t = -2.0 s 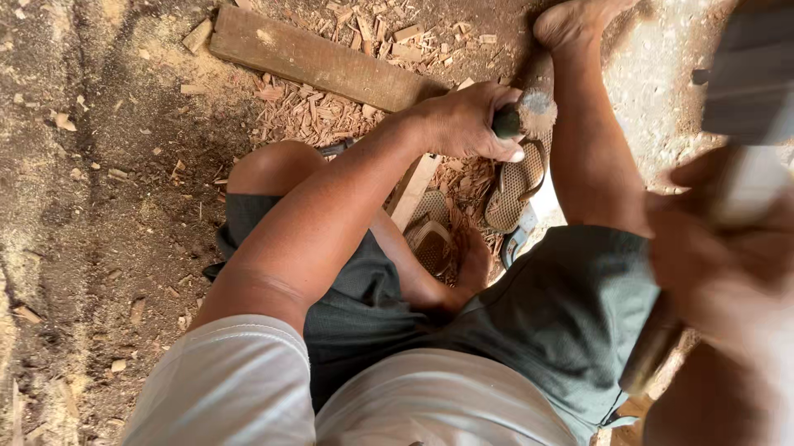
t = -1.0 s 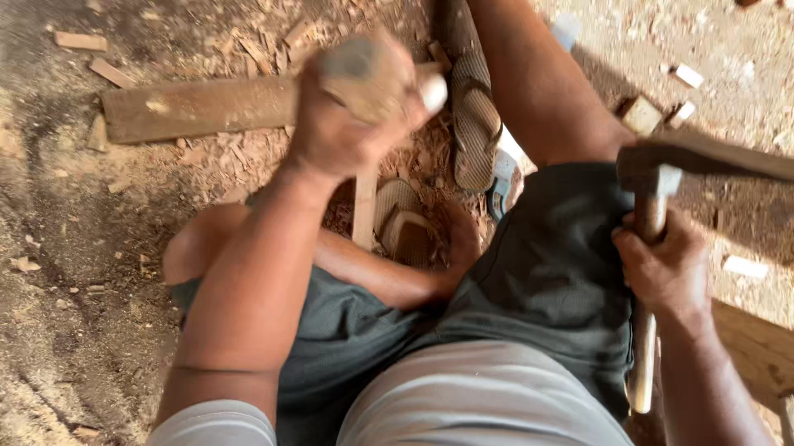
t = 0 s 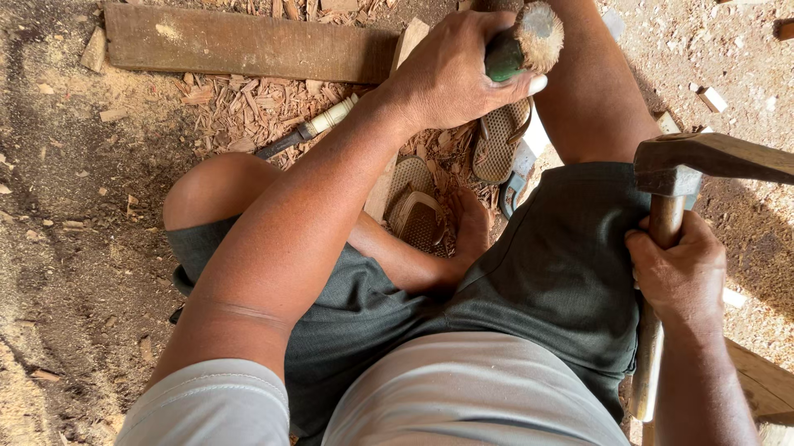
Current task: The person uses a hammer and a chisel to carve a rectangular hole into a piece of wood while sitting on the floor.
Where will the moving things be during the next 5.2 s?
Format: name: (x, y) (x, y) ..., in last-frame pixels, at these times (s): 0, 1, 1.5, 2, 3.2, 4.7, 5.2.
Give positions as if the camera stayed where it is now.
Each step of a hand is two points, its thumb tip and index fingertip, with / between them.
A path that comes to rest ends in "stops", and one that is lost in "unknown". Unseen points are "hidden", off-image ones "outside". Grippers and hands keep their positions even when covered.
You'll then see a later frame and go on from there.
adze-style hammer with wooden handle: (664, 233) (762, 148) (657, 229) (665, 239) (610, 143) (569, 153) (646, 252)
wide chisel with green handle: (511, 55) (463, 64) (473, 100) (500, 55) hidden (470, 111) (455, 56)
left hand: (533, 82)/(512, 66) (495, 82)/(485, 81) (497, 123)/(482, 113) (526, 88)/(503, 73) unknown
right hand: (637, 237)/(648, 230) (631, 150)/(647, 180) (631, 230)/(645, 218) (635, 243)/(647, 237) (589, 169)/(623, 157) (554, 181)/(571, 155) (621, 257)/(626, 251)

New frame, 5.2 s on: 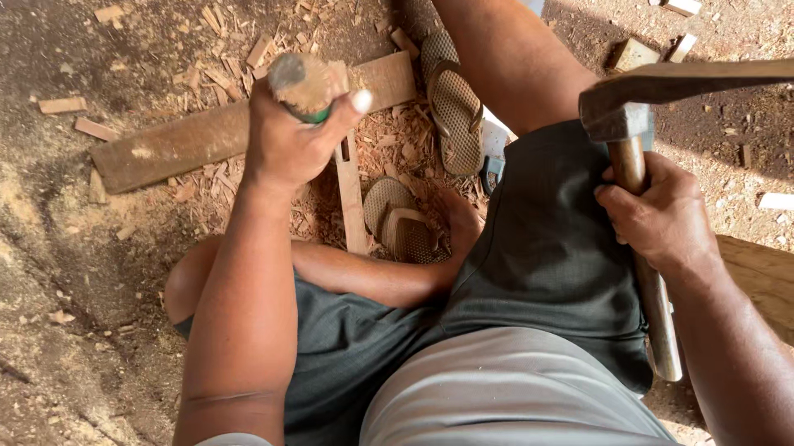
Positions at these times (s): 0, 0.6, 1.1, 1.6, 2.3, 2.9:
adze-style hammer with wooden handle: (629, 173) (618, 169) (616, 121) (464, 85) (475, 117) (630, 173)
wide chisel with green handle: (306, 97) (355, 95) (339, 93) (338, 85) (362, 120) (360, 81)
left hand: (357, 96)/(340, 108) (397, 106)/(382, 103) (376, 102)/(362, 99) (375, 100)/(367, 97) (378, 117)/(368, 124) (406, 94)/(371, 108)
right hand: (602, 191)/(609, 181) (588, 183)/(598, 172) (544, 148)/(576, 133) (432, 139)/(438, 60) (484, 169)/(499, 141) (611, 193)/(618, 185)

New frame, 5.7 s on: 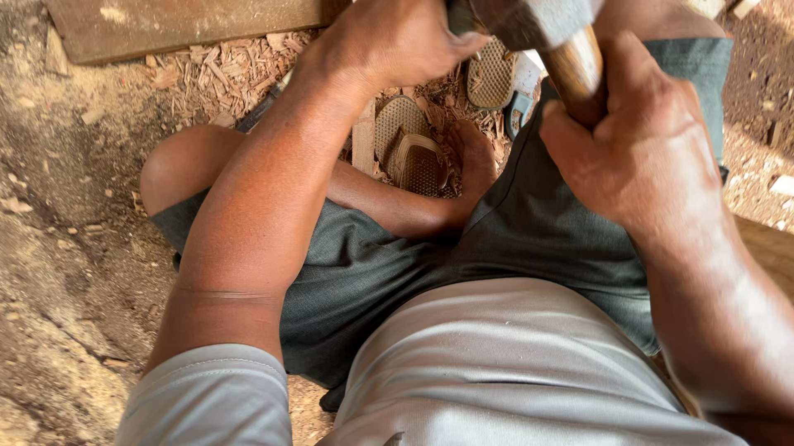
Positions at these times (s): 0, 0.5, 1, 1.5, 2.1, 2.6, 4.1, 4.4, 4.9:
adze-style hammer with wooden handle: (577, 74) (516, 34) (476, 37) (447, 52) (683, 70) (550, 60) (674, 83) (669, 83) (574, 60)
wide chisel with green handle: (462, 15) (381, 8) hidden hidden outside (448, 17) outside outside (415, 12)
left hand: (487, 33)/(470, 5) (448, 16)/outside (405, 48)/outside (396, 60)/(401, 26) (502, 10)/outside (492, 35)/(496, 8) (495, 20)/outside (493, 20)/(475, 1) (440, 29)/(431, 17)
right hand: (563, 106)/(593, 80) (525, 113)/(565, 52) (498, 112)/(534, 63) (463, 108)/(490, 62) (636, 101)/(659, 71) (548, 99)/(584, 75) (618, 114)/(647, 76) (609, 111)/(635, 74) (566, 111)/(610, 98)

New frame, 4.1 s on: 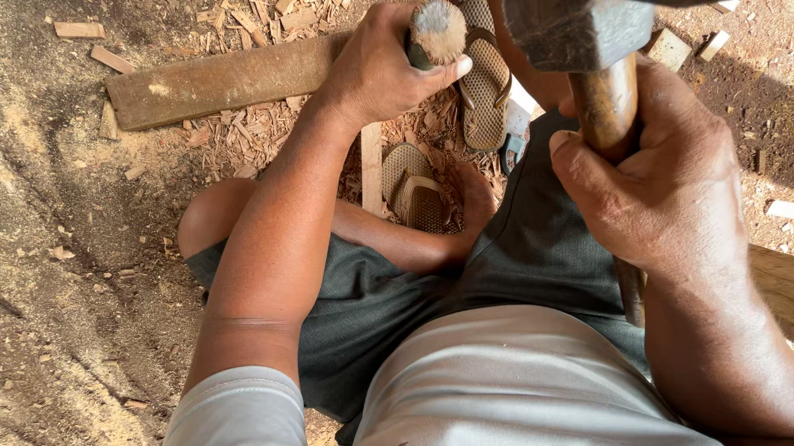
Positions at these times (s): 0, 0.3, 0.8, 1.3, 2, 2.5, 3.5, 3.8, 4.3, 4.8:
adze-style hammer with wooden handle: (605, 111) (600, 112) (526, 97) (463, 75) (440, 51) (471, 28) (614, 148) (684, 194) (706, 181) (720, 178)
wide chisel with green handle: (429, 42) (424, 44) (400, 62) (365, 66) (367, 71) (372, 48) (419, 113) (345, 52) (389, 21) (401, 43)
left hand: (466, 67)/(450, 35) (463, 66)/(448, 52) (421, 75)/(413, 66) (393, 78)/(390, 58) (398, 75)/(397, 53) (404, 76)/(405, 46) (433, 113)/(415, 115) (410, 71)/(391, 74) (447, 52)/(432, 44) (446, 68)/(437, 56)
right hand: (563, 139)/(584, 107) (555, 137)/(573, 105) (525, 139)/(561, 126) (473, 133)/(510, 74) (465, 127)/(494, 76) (489, 107)/(528, 58) (597, 186)/(617, 165) (658, 201)/(666, 197) (680, 196)/(686, 207) (683, 196)/(692, 192)

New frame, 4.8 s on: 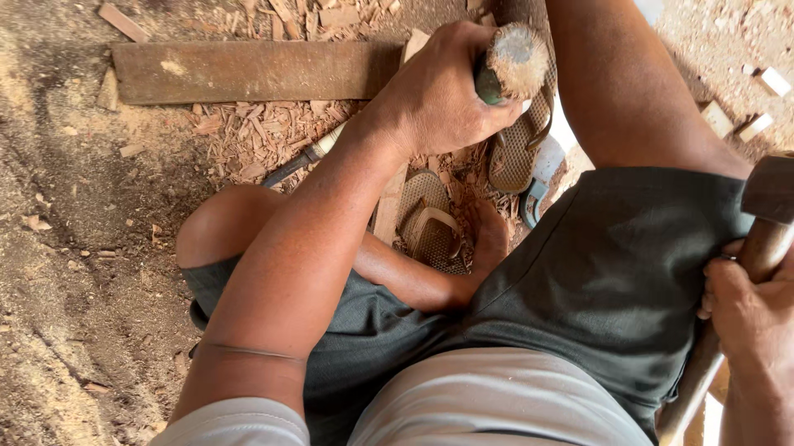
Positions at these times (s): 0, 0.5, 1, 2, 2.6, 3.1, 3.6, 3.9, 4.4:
adze-style hammer with wooden handle: (759, 254) (576, 133) (656, 121) (774, 206) (691, 214) (720, 225) (685, 195) stops
wide chisel with green handle: (502, 72) (454, 94) (475, 64) (476, 82) outside (248, 59) (271, 73) stops
narrow chisel with white handle: (310, 154) (310, 154) (310, 154) (310, 154) (310, 154) (310, 154) (372, 113) (397, 50) (336, 131)
left hand: (527, 99)/(520, 85) (500, 100)/(490, 99) (493, 95)/(485, 90) (495, 105)/(476, 103) outside/(328, 4) (308, 6)/outside (331, 109)/(327, 97) (354, 34)/(339, 35) outside
right hand: (718, 263)/(727, 261) (570, 163)/(600, 121) (622, 185)/(659, 105) (689, 222)/(726, 193) (655, 229)/(670, 211) (678, 236)/(687, 229) (651, 212)/(657, 202) stops

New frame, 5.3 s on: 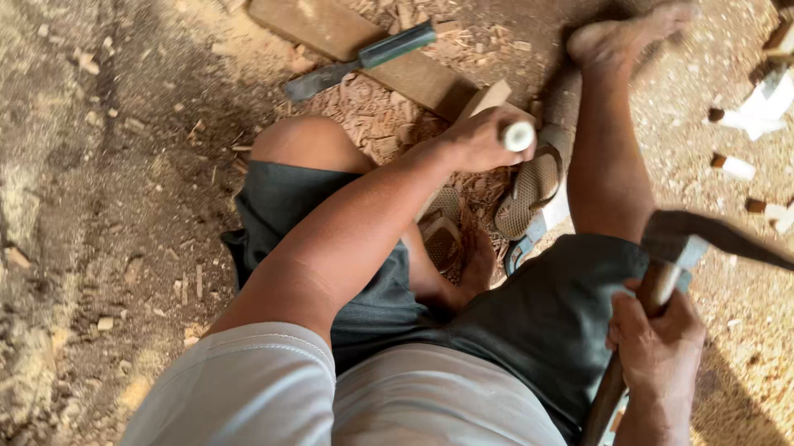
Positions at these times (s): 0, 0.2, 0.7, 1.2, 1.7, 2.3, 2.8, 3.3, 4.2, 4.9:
adze-style hammer with wooden handle: (655, 287) (638, 250) (652, 318) (649, 363) (639, 354) (559, 196) (580, 194) (541, 229) (644, 308) (638, 317)
narrow chisel with white handle: (516, 136) (508, 131) (597, 54) (499, 72) (517, 118) (523, 157) (494, 143) (478, 148) (404, 140) hidden
light wood piece with rectangular hole: (457, 131) (457, 131) (457, 131) (457, 131) (457, 131) (457, 131) (457, 131) (457, 131) (457, 131) (442, 166)
left hand: (526, 160)/(529, 154) (509, 160)/(512, 154) (531, 98)/(529, 74) (499, 75)/(481, 94) (539, 135)/(516, 131) (512, 168)/(518, 149) (500, 159)/(497, 144) (495, 151)/(484, 149) (458, 185)/(426, 174) (432, 153)/(388, 144)
right hand: (621, 295)/(627, 289) (594, 253)/(622, 243) (628, 317)/(640, 318) (618, 374)/(626, 380) (611, 358)/(618, 362) (569, 231)/(579, 212) (570, 231)/(587, 212) (539, 252)/(548, 240) (620, 317)/(623, 309) (620, 331)/(617, 320)

